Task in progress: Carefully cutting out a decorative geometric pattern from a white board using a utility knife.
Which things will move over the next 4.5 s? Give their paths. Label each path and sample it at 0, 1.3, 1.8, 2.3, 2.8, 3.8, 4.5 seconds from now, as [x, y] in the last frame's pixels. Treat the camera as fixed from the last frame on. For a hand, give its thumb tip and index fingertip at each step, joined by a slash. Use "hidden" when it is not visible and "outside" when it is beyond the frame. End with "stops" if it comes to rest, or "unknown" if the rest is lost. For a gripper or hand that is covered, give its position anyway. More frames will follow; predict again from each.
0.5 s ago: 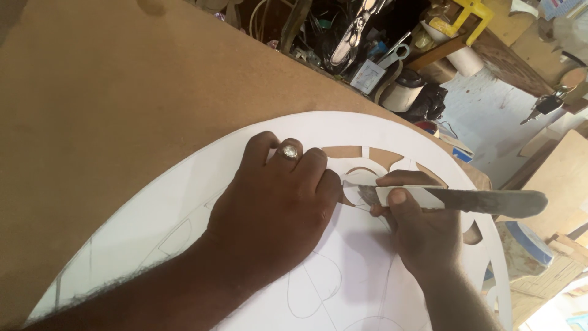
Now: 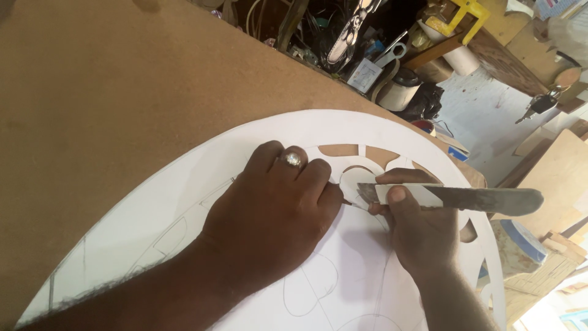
utility knife with long gray handle: [446, 197] [420, 170] [418, 167] [419, 168] [413, 159] [420, 178] [417, 181]
left hand: [314, 207]/[310, 202] [317, 243]/[313, 191] [317, 248]/[310, 198] [316, 246]/[310, 198] [315, 243]/[310, 197] stops
right hand: [395, 188]/[385, 181] [352, 178]/[350, 175] [346, 178]/[349, 174] [345, 179]/[348, 175] [342, 179]/[341, 174] [350, 193]/[350, 185] [342, 195]/[344, 185]

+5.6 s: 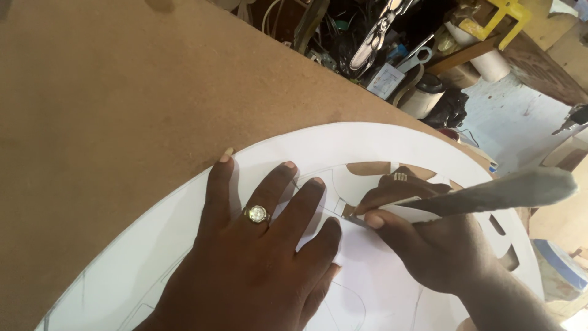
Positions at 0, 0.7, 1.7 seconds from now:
utility knife with long gray handle: [458, 201] [457, 207] [492, 318]
left hand: [332, 274]/[324, 229] [334, 274]/[323, 230] [325, 295]/[331, 234]
right hand: [364, 221]/[367, 207] [362, 219]/[366, 208] [413, 302]/[412, 295]

